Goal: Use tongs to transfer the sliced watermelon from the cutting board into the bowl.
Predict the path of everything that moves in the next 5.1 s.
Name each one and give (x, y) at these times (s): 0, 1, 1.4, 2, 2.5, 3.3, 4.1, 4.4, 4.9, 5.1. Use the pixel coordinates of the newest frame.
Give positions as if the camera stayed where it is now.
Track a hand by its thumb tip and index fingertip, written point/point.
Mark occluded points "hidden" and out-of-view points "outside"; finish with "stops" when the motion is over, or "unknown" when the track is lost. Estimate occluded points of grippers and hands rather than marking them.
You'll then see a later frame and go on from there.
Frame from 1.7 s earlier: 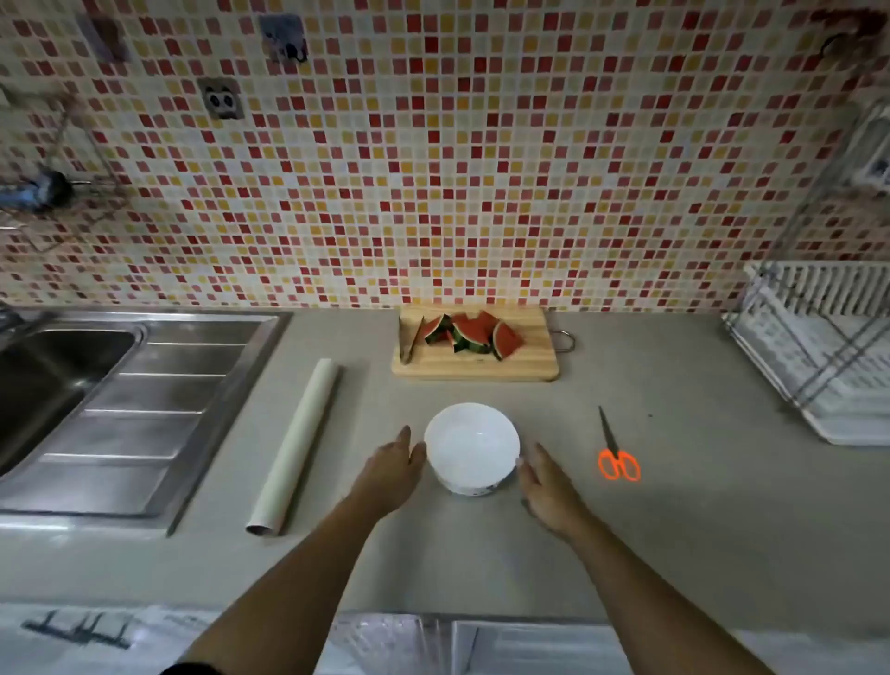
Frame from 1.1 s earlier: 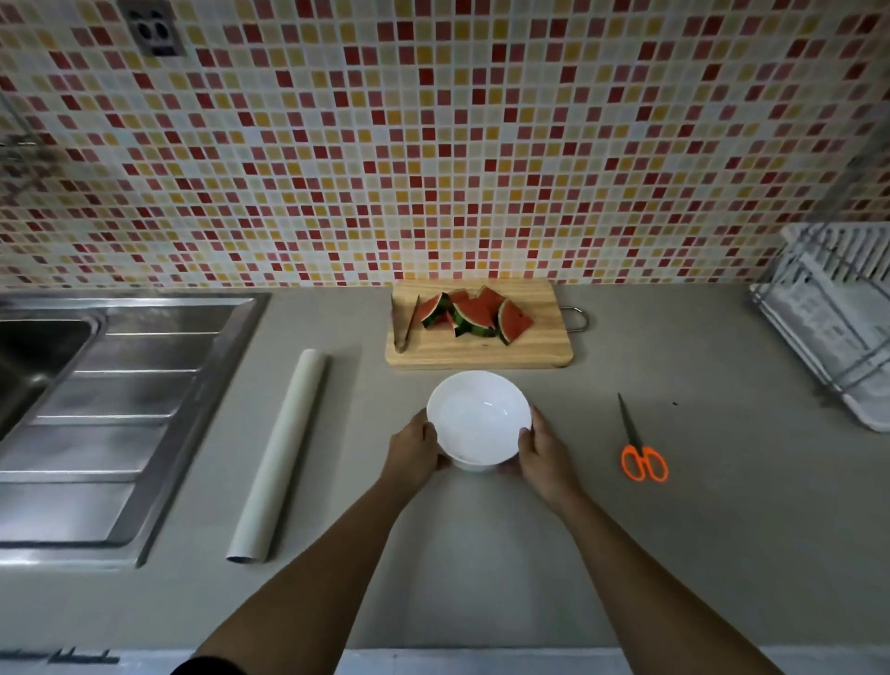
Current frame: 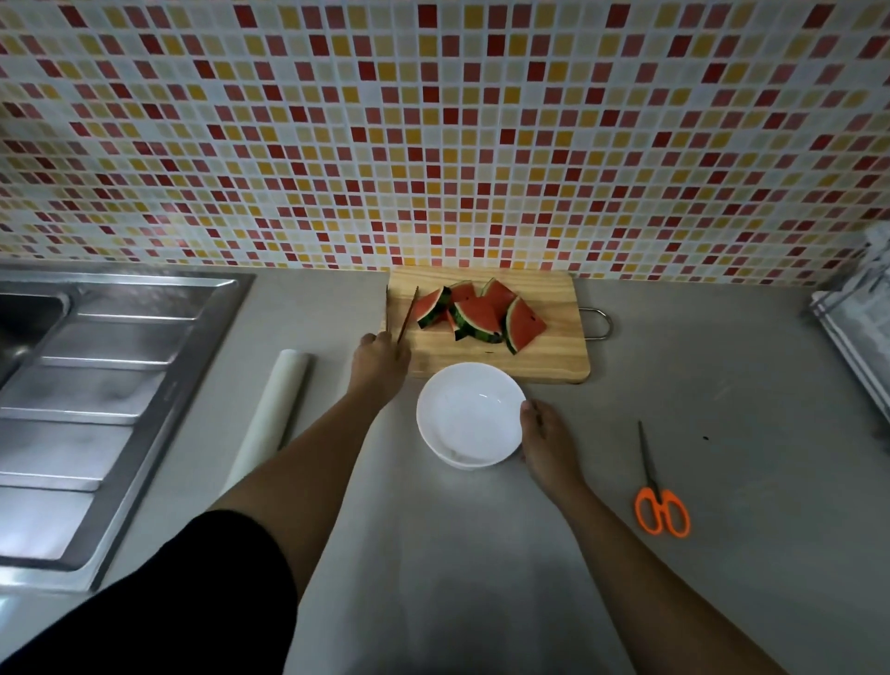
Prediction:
metal tongs: (398, 316) (373, 319) (402, 340) (406, 321) (401, 388) (414, 395) (454, 333) (455, 329) (438, 336) (421, 385)
watermelon slice: (431, 306) (431, 306) (431, 306) (429, 295) (450, 349) (453, 364) stops
watermelon slice: (477, 319) (477, 319) (477, 319) (477, 319) (477, 319) (477, 319) (477, 319) (490, 315) (484, 326) (471, 393)
left hand: (401, 341)/(388, 344) (367, 343)/(366, 341) (386, 367)/(377, 351) (382, 354)/(378, 336) (365, 411)/(363, 383) (398, 404)/(402, 395) (438, 341)/(437, 348) (436, 336)/(439, 341) (406, 346)/(416, 352) (389, 381)/(397, 387)
right hand: (524, 404)/(515, 407) (521, 396)/(503, 411) (520, 396)/(504, 418) (519, 395)/(502, 418) (523, 392)/(503, 417) (522, 390)/(500, 412) (521, 388)/(502, 417) stops

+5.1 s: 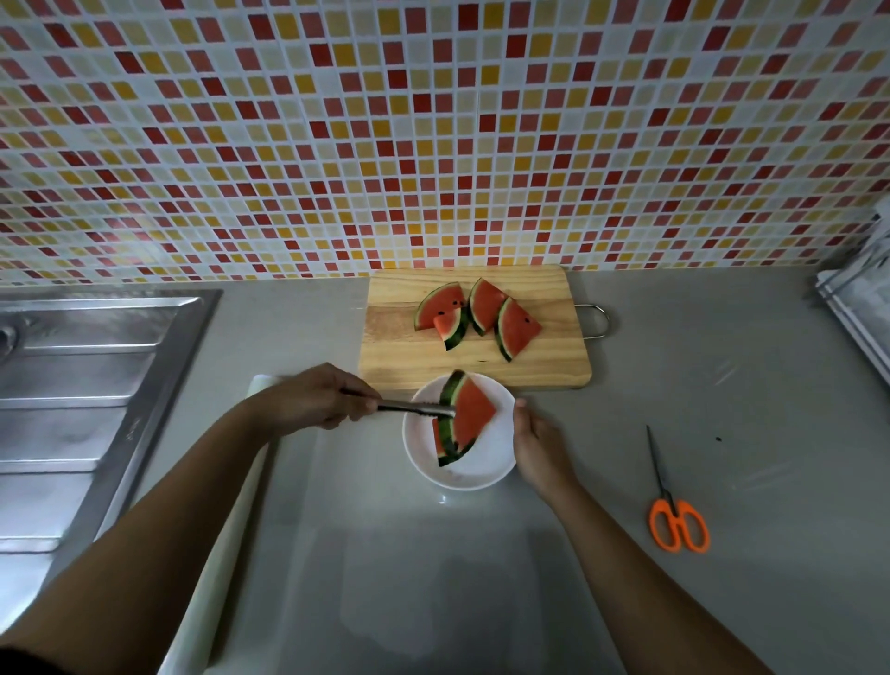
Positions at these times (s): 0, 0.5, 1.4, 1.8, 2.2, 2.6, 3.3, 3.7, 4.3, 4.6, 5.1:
metal tongs: (410, 406) (409, 406) (404, 445) (405, 345) (427, 338) (400, 362) (410, 431) (396, 403) (400, 327) stops
small watermelon slice: (451, 327) (451, 327) (451, 327) (451, 327) (451, 326) (442, 351) (432, 414) stops
left hand: (374, 406)/(383, 413) (389, 396)/(387, 403) (406, 472)/(407, 430) (386, 355)/(387, 363) (406, 351)/(409, 356) (365, 369)/(378, 370) (398, 498)/(398, 463) (386, 420)/(378, 399) (394, 342)/(386, 327) (404, 338)/(389, 320) (402, 336)/(390, 325)

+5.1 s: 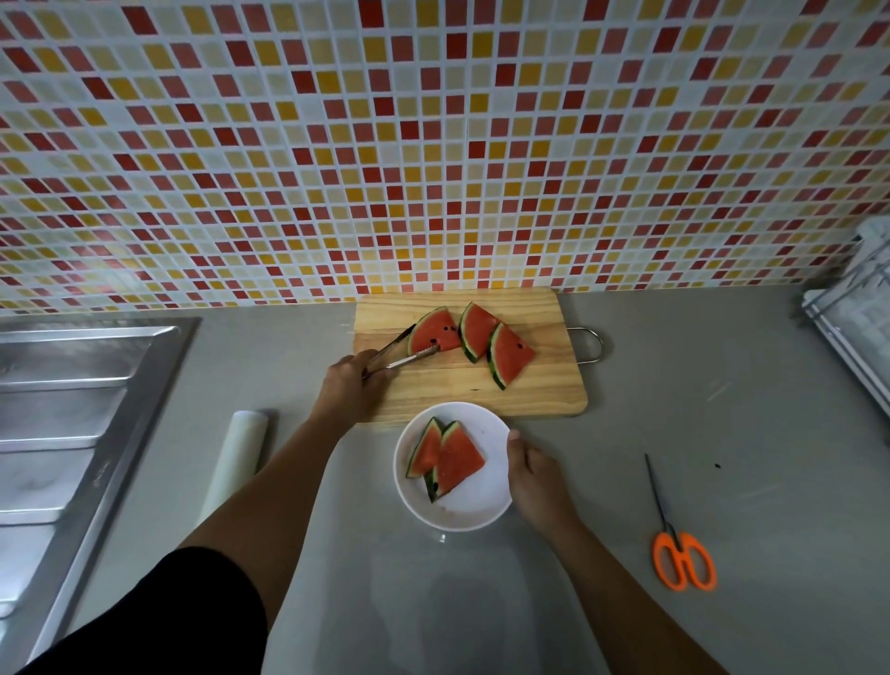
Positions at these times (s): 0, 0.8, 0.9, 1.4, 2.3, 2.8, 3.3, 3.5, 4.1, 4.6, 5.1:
metal tongs: (396, 353) (389, 351) (386, 357) (402, 476) (392, 460) (461, 366) (468, 361) (449, 356) (440, 466) (428, 483) (405, 501)
watermelon slice with seeds: (434, 333) (417, 326) (423, 328) (465, 485) (463, 494) stops
watermelon slice: (509, 355) (509, 355) (509, 355) (509, 355) (509, 355) (509, 355) (509, 355) (494, 349) (490, 470) stops
left hand: (392, 366)/(379, 354) (373, 372)/(378, 378) (369, 375)/(377, 376) (385, 496)/(396, 457) (373, 477)/(383, 442) (448, 364)/(434, 375) (449, 366)/(445, 372) (421, 364)/(422, 371) (423, 465)/(422, 471) (420, 483)/(418, 473) (396, 497)/(390, 488)
right hand: (512, 431)/(500, 471) (512, 430)/(504, 474) (512, 429)/(505, 474) (515, 432)/(493, 456) (515, 431)/(495, 457) (517, 433)/(514, 476) (520, 434)/(511, 476) (521, 433)/(512, 476) (520, 433)/(495, 452) stops

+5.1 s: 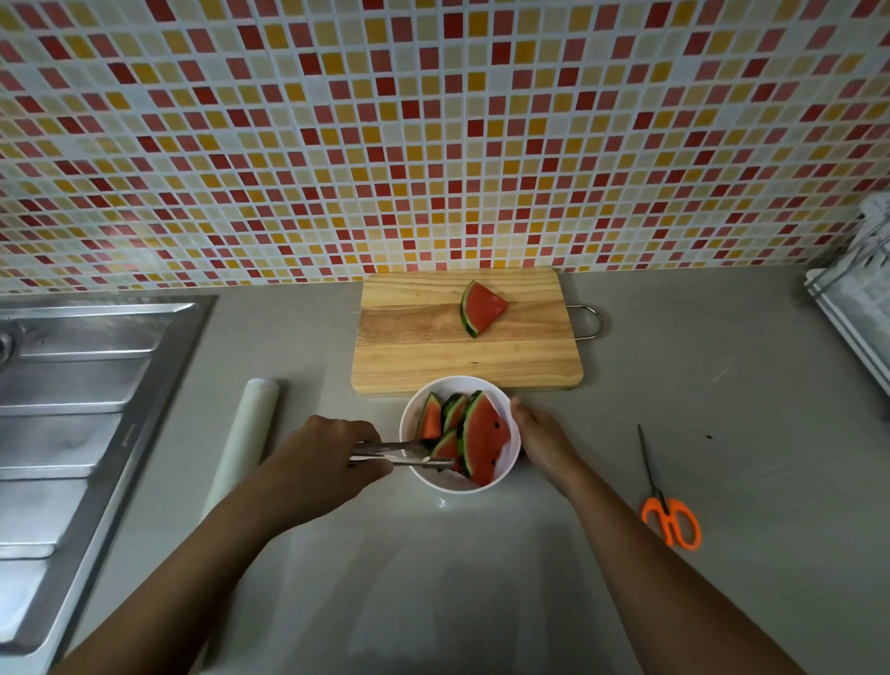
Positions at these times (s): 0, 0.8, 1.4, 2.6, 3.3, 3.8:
metal tongs: (402, 454) (442, 329) (449, 330) (455, 310) (416, 317) (385, 433)
watermelon slice: (481, 308) (481, 308) (481, 308) (485, 285) (453, 287) (437, 412)
left hand: (394, 450)/(389, 443) (438, 344)/(421, 335) (453, 347)/(430, 333) (450, 327)/(430, 322) (410, 336)/(397, 343) (368, 459)/(351, 455)

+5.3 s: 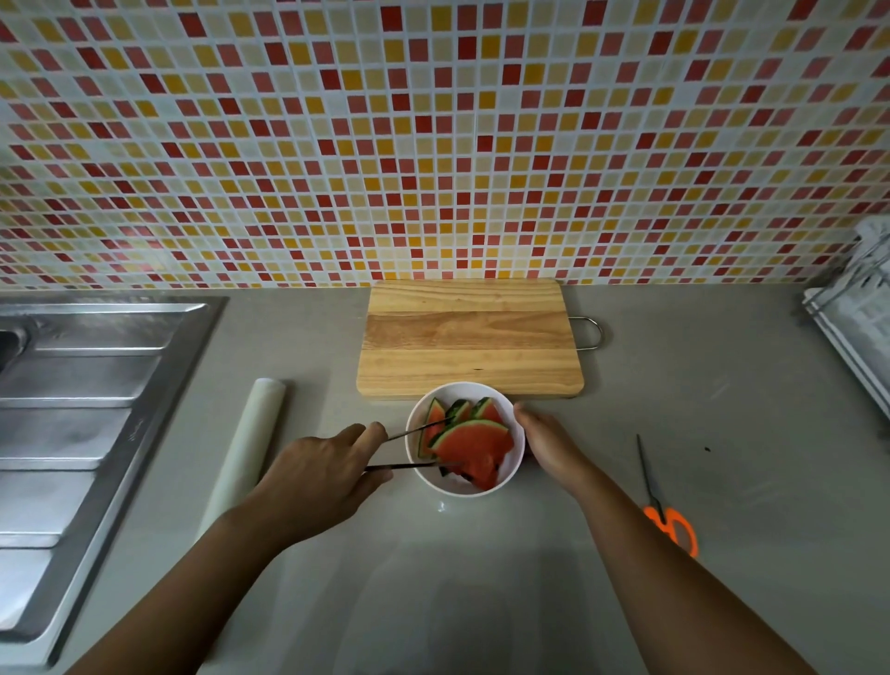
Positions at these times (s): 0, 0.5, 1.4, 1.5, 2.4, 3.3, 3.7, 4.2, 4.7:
metal tongs: (400, 450) (411, 446) (421, 466) (419, 463) (432, 471) (416, 469) (391, 389) (403, 329) (405, 319)
left hand: (388, 476)/(377, 445) (403, 463)/(390, 436) (400, 493)/(390, 460) (390, 493)/(385, 457) (419, 488)/(403, 459) (403, 480)/(399, 469) (377, 416)/(369, 408) (402, 343)/(384, 341) (418, 337)/(385, 333)

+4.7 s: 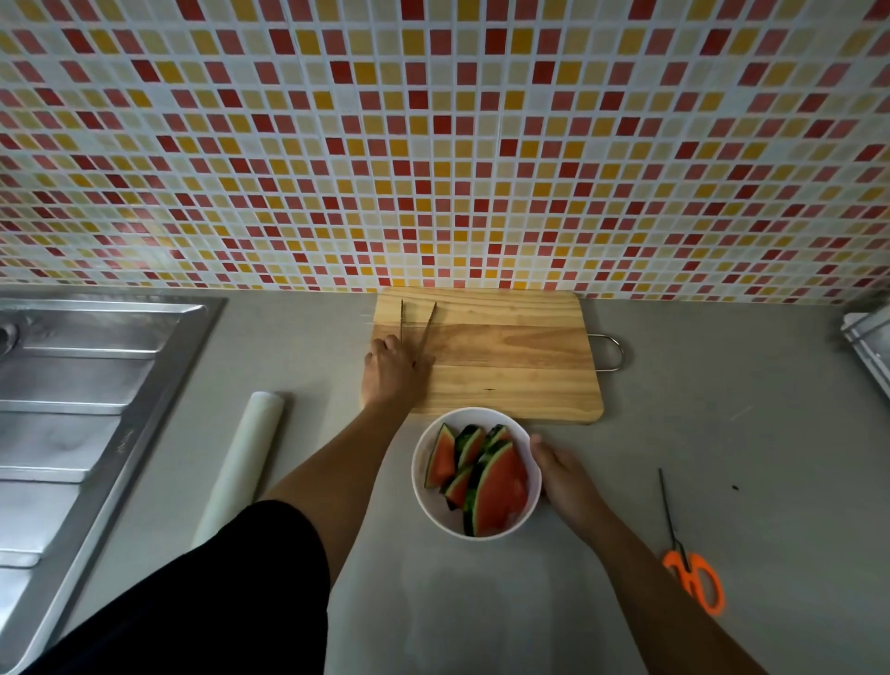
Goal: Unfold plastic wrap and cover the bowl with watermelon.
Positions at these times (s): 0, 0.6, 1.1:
white bowl: (477, 473) (484, 500) (485, 552)
left hand: (427, 352)/(391, 345) (429, 463)/(438, 490) (421, 515)/(433, 556)
right hand: (531, 435)/(509, 461) (540, 458)/(524, 495) (543, 499)/(523, 530)

